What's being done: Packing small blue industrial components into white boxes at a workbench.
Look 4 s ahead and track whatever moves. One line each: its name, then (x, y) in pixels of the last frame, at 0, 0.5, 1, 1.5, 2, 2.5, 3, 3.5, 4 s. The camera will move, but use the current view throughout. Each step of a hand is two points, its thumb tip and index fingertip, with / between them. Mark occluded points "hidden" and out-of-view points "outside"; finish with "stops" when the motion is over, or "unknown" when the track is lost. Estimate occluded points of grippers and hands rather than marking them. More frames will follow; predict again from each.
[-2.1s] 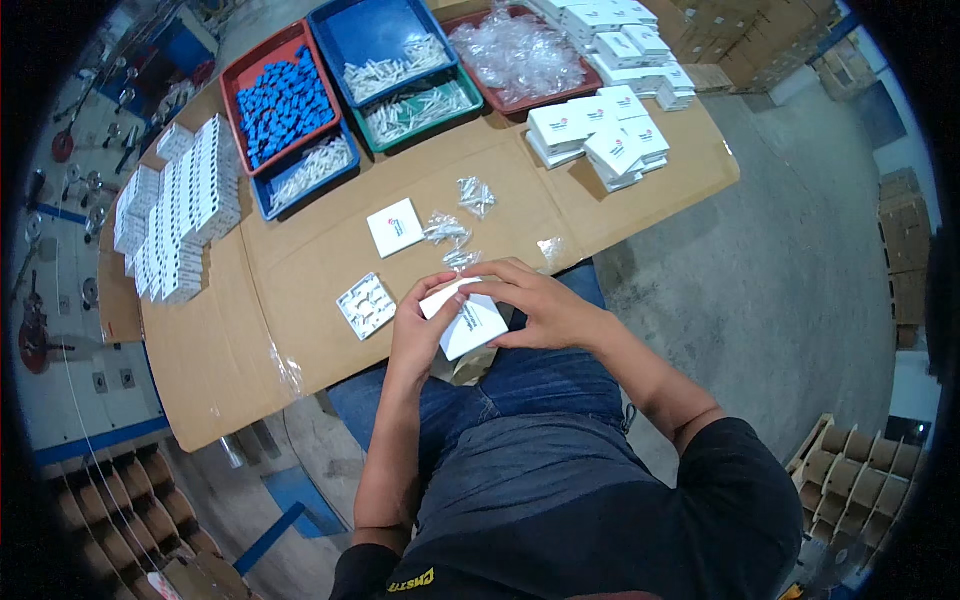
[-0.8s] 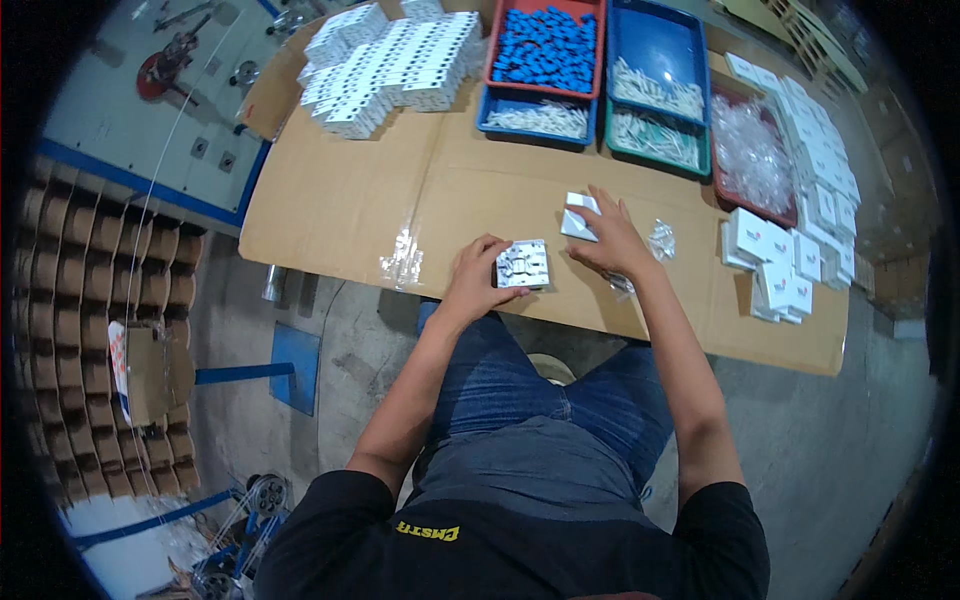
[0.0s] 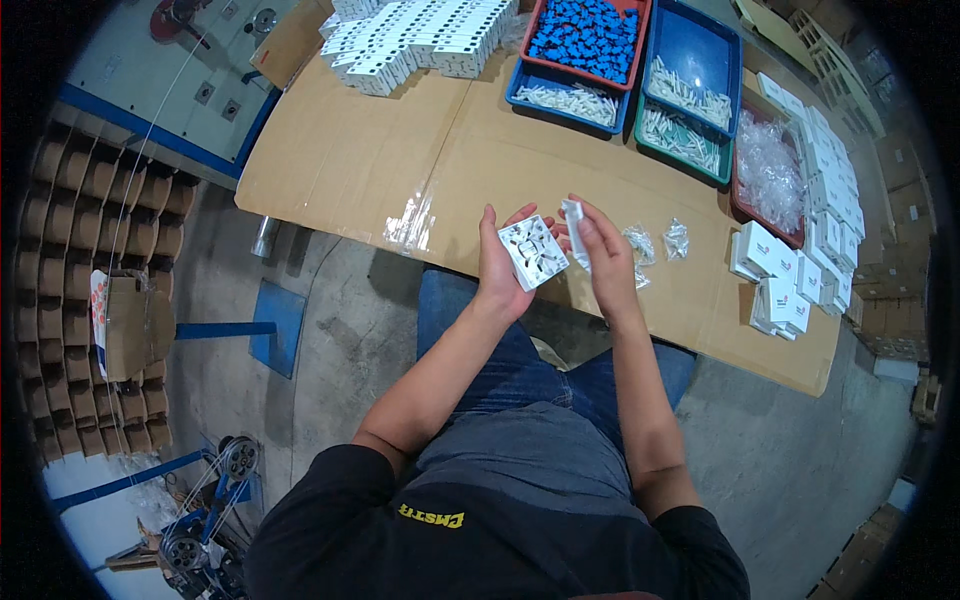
white box base with compartments: (533, 252) (531, 250) (524, 241) (575, 284) (591, 244) (613, 283) (611, 323) (758, 309) (797, 317)
white box lid with logo: (576, 234) (539, 247) (535, 247) (582, 285) (588, 250) (615, 291) (622, 323) (761, 309) (800, 316)
left hand: (492, 209)/(539, 203) (500, 219)/(539, 195) (531, 235)/(527, 190) (590, 299)/(584, 232) (557, 257)/(551, 230) (594, 284)/(594, 263) (612, 305)/(613, 264) (613, 281)/(616, 261) (571, 276)/(575, 265)
right hand: (578, 222)/(566, 203) (525, 270)/(542, 220) (544, 258)/(547, 226) (617, 223)/(592, 251) (604, 266)/(608, 243) (611, 304)/(614, 282) (617, 333)/(644, 283) (734, 329)/(767, 308) (789, 312)/(803, 327)

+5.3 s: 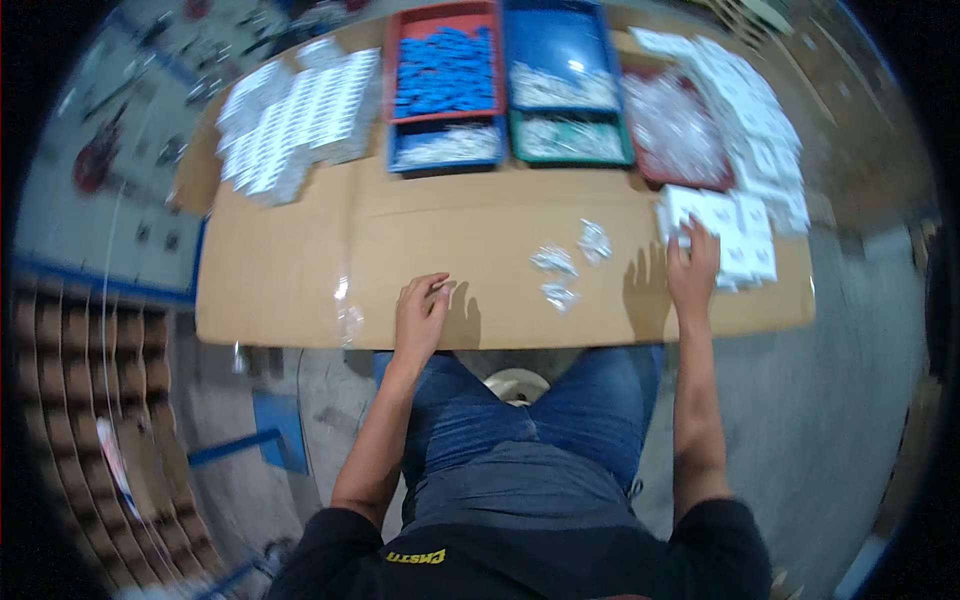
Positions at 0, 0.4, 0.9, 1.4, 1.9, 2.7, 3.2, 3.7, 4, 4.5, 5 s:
bunch of white boxes: hidden (263, 86) (263, 86) (274, 83) (280, 85) (344, 233) (373, 251) (381, 254) (383, 257) (369, 269) (384, 258)
white box base with compartments: hidden hidden hidden hidden hidden hidden hidden hidden hidden (410, 238) (474, 291)
white box lid with logo: hidden hidden hidden hidden hidden hidden hidden hidden hidden (413, 234) (481, 288)
left hand: (442, 287)/(443, 277) (332, 258)/(321, 250) (340, 259)/(323, 252) (348, 260)/(326, 252) (346, 259)/(327, 253) (323, 263)/(320, 254) (379, 247)/(365, 246) (369, 250)/(359, 245) (359, 266)/(347, 267) (367, 259)/(383, 260) (446, 265)/(493, 264)
right hand: (672, 240)/(682, 222) (454, 229)/(449, 209) (280, 112)/(289, 84) (278, 93)/(280, 64) (281, 91)/(280, 58) (355, 263)/(362, 202) (387, 283)/(396, 225) (392, 249)/(411, 220) (400, 246)/(419, 218) (423, 268)/(403, 213) (463, 315)/(459, 259)

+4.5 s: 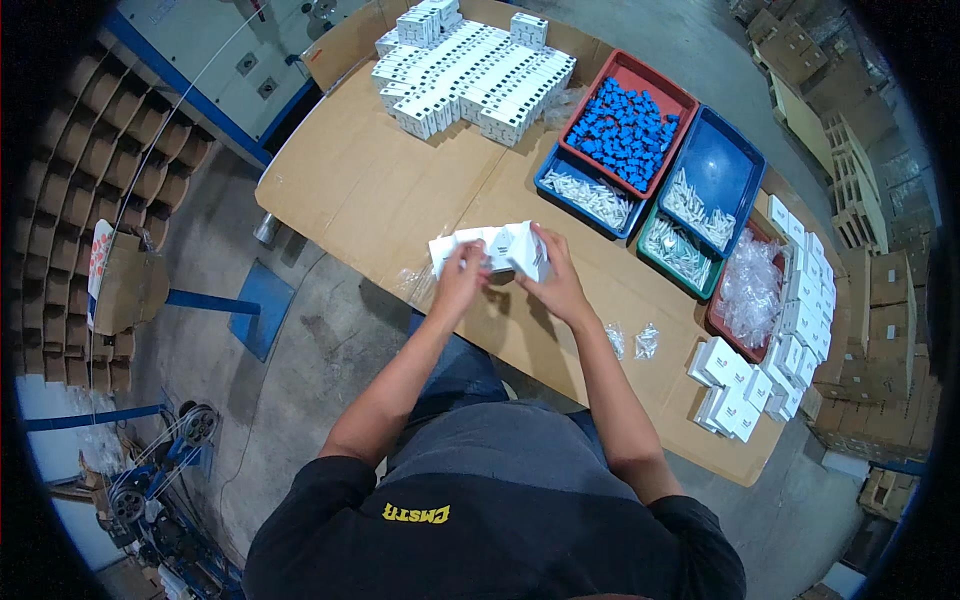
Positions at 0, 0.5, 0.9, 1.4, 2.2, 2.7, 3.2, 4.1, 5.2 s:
bunch of white boxes: (473, 250) (499, 252) stops
white box base with compartments: (526, 252) (556, 327) (558, 335) (564, 334) (547, 332) (543, 332) (535, 337) (527, 317) (535, 309)
white box lid with logo: (531, 250) (565, 327) (568, 335) (611, 319) (653, 347) stops
small blue component: hidden hidden hidden (575, 326) (557, 322) (552, 319) (546, 325) hidden hidden
left hand: (478, 242)/(484, 247) (543, 293)/(573, 312) (553, 304)/(574, 315) (546, 305)/(574, 315) (551, 342)/(559, 317) (539, 343)/(548, 314) (541, 356)/(548, 325) (532, 319)/(535, 289) (516, 319)/(508, 292)
right hand: (521, 281)/(534, 228) (539, 343)/(560, 298) (549, 343)/(567, 302) (600, 322)/(612, 300) (552, 326)/(549, 322) (550, 323)/(548, 316) (543, 330)/(540, 324) (545, 316)/(547, 314) (507, 244)/(530, 219)

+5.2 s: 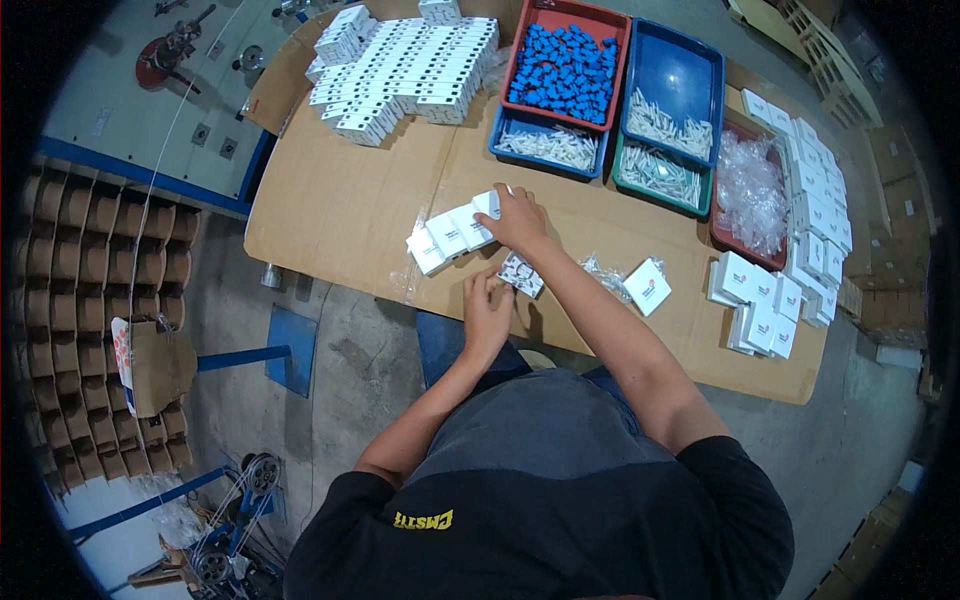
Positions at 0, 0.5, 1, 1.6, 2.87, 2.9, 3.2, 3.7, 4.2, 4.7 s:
white box base with compartments: (489, 207) (529, 292) (548, 309) (544, 298) (516, 288) (519, 288) (547, 306) (574, 303) stops
white box lid with logo: (489, 204) (536, 291) (553, 309) (630, 294) (643, 301) stops
left hand: (509, 290)/(493, 265) (512, 256)/(551, 268) (541, 279)/(566, 285) (541, 283)/(559, 267) (515, 276)/(523, 258) (510, 274)/(525, 259) (536, 286)/(548, 282) (567, 298)/(555, 284) (501, 280)/(498, 272) (459, 321)/(454, 325)
right hand: (479, 219)/(496, 188) (522, 308)/(526, 263) (543, 318)/(552, 279) (617, 291)/(641, 269) (545, 236)/(546, 220) (538, 263)/(540, 250) (568, 305)/(570, 300) (624, 287)/(626, 283) (584, 223)/(583, 222) (461, 41)/(459, 24)

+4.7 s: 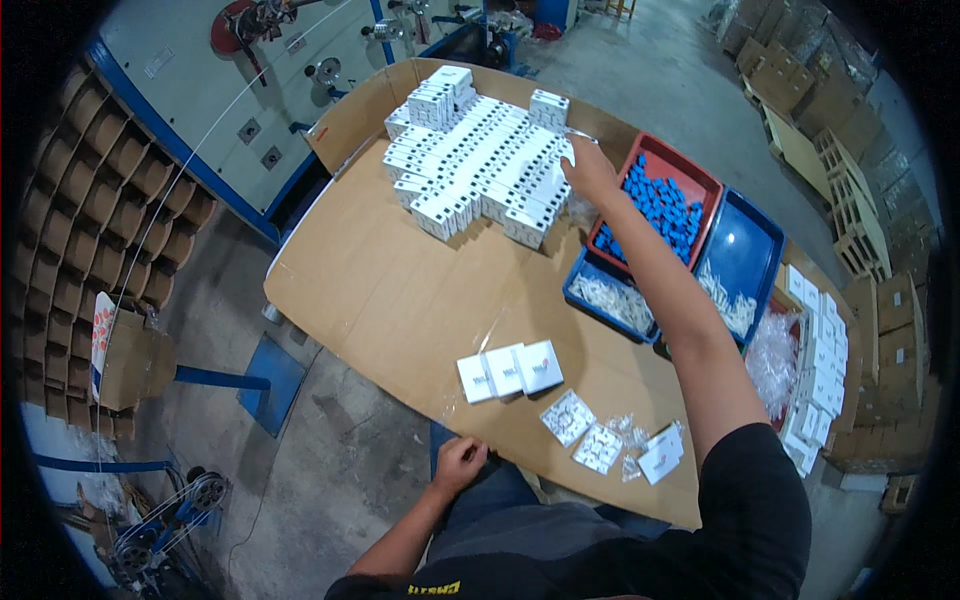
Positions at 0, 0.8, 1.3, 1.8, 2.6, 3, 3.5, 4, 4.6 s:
white box with logo: (549, 108) (542, 117) (600, 344) (597, 376) (612, 411) stops
white box base with compartments: hidden hidden (597, 349) (596, 407) (588, 454) (586, 456) (590, 442) (576, 442) (560, 427)
white box lid with logo: hidden hidden hidden (596, 400) (590, 452) (590, 454) (660, 432) stops
left hand: (485, 445)/(478, 447) (481, 446)/(476, 450) (476, 436)/(469, 442) (475, 423)/(473, 431) (585, 417)/(607, 432) (582, 425)/(603, 431) (593, 451)/(609, 415) (586, 453)/(594, 426) (557, 417)/(569, 395)
right hand: (562, 158)/(566, 138) (549, 128)/(554, 109) (610, 367)/(615, 337) (589, 418)/(606, 380) (575, 475)/(602, 427) (582, 470)/(601, 433) (627, 435)/(642, 420) (587, 432)/(583, 430) (624, 373)/(628, 356)

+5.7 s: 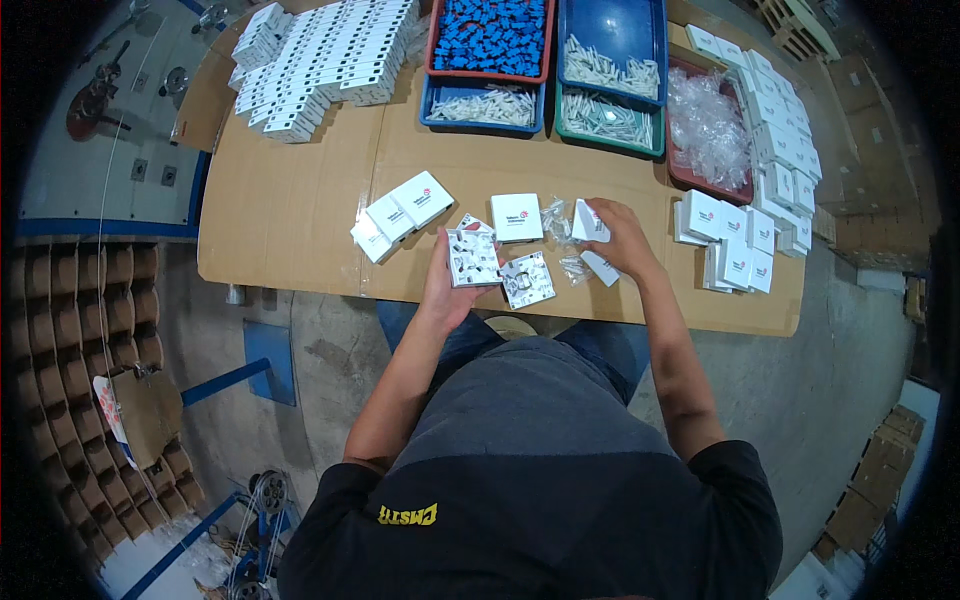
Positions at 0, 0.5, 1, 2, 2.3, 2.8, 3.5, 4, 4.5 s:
white box base with compartments: (474, 256) (513, 253) (509, 259) (515, 274) (523, 272) (534, 238) (560, 261) (574, 269) (566, 269)
white box lid with logo: (590, 222) (568, 235) (523, 256) (525, 275) (529, 273) (535, 247) (561, 268) (576, 275) (568, 274)
left hand: (435, 231)/(477, 227) (480, 220)/(528, 224) (490, 223)/(526, 228) (526, 288)/(522, 245) (536, 291)/(540, 260) (527, 260)/(509, 224) (553, 261)/(553, 246) (571, 276)/(571, 261) (564, 274)/(567, 255)
right hand: (591, 244)/(588, 200) (576, 233)/(556, 205) (517, 291)/(509, 237) (525, 241)/(520, 240) (541, 220)/(539, 238) (555, 260)/(554, 243) (567, 280)/(568, 263) stops

